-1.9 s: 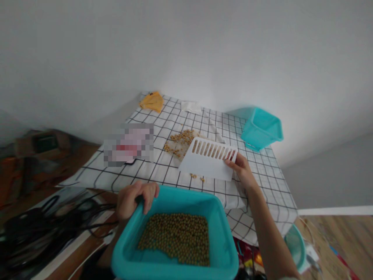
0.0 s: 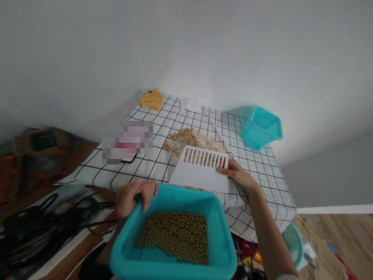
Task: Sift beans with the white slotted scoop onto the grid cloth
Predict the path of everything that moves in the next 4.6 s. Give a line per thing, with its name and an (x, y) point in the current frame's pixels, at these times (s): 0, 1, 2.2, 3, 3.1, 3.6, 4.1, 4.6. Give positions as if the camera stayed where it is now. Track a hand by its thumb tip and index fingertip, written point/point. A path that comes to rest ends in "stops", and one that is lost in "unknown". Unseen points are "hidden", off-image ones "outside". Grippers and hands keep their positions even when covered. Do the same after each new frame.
white slotted scoop: (202, 169) (198, 169) (204, 157) (239, 144) (237, 146) (230, 146) (231, 142) (236, 146)
right hand: (217, 171)/(213, 166) (212, 172)/(209, 169) (218, 164)/(217, 161) (245, 150)/(245, 152) (243, 150)/(243, 152) (237, 150)/(237, 154) (239, 150)/(237, 153) (242, 150)/(242, 158)

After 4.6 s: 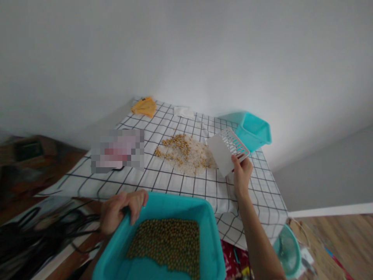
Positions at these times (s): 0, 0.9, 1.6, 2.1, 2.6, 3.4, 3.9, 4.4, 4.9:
white slotted scoop: (228, 151) (220, 153) (218, 153) (212, 155) (207, 156) (200, 161) (199, 161) stops
teal plastic bin with beans: (163, 240) (162, 240) (162, 239) (162, 240) (147, 239) stops
left hand: (125, 191)/(132, 226) (125, 191)/(132, 226) (124, 192)/(132, 226) (125, 191)/(133, 226) (110, 185)/(117, 221) stops
right hand: (233, 155)/(234, 162) (227, 157)/(227, 160) (227, 159)/(226, 162) (223, 160)/(222, 162) (218, 162)/(218, 164) (213, 166)/(212, 167) (212, 167)/(211, 167) stops

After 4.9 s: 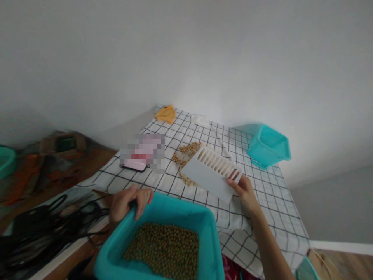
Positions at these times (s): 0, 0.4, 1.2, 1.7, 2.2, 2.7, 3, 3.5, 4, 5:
white slotted scoop: (213, 172) (213, 172) (211, 175) (211, 175) (211, 175) (209, 178) stops
right hand: (226, 179)/(222, 177) (226, 179)/(222, 179) (224, 180)/(221, 178) (224, 181)/(221, 179) (224, 181)/(221, 178) (223, 184)/(219, 182) (223, 183)/(219, 180) (222, 186)/(219, 184) (222, 186)/(219, 185) (222, 185)/(219, 182)

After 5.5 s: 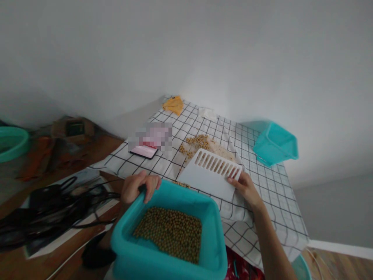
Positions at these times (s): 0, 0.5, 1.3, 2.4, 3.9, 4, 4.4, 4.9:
white slotted scoop: (212, 174) (214, 174) (213, 176) (210, 174) (202, 169) (201, 169) (200, 171) (213, 157)
right hand: (227, 178)/(224, 177) (228, 178)/(225, 178) (228, 178)/(225, 179) (226, 178)/(222, 177) (216, 172)/(216, 174) (214, 172)/(216, 174) (216, 175)/(212, 174) (227, 160)/(223, 158)

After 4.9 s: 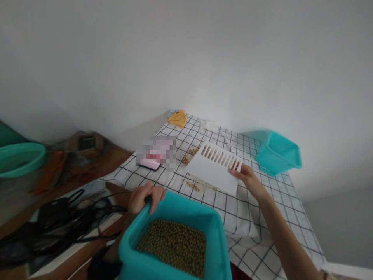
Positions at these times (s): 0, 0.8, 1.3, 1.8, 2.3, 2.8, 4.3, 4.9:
white slotted scoop: (215, 168) (207, 173) (207, 175) (206, 176) (206, 176) (209, 172) (204, 177) (205, 177)
right hand: (229, 171)/(225, 169) (220, 177)/(217, 175) (220, 178)/(217, 177) (220, 180)/(217, 178) (220, 180)/(217, 177) (222, 177)/(220, 175) (218, 181)/(217, 181) (219, 181)/(217, 180)

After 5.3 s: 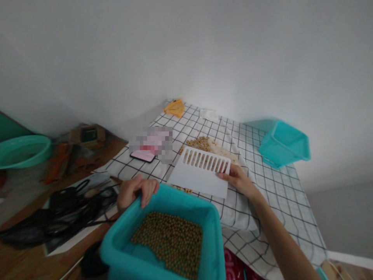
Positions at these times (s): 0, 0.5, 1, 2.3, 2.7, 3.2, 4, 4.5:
white slotted scoop: (202, 171) (202, 171) (200, 171) (215, 171) (214, 171) (214, 172) (212, 164) (201, 174)
right hand: (217, 176)/(216, 174) (216, 175)/(216, 175) (214, 175)/(215, 174) (231, 168)/(229, 168) (230, 169)/(227, 168) (230, 169)/(228, 169) (229, 166)/(226, 166) (214, 179)/(215, 179)

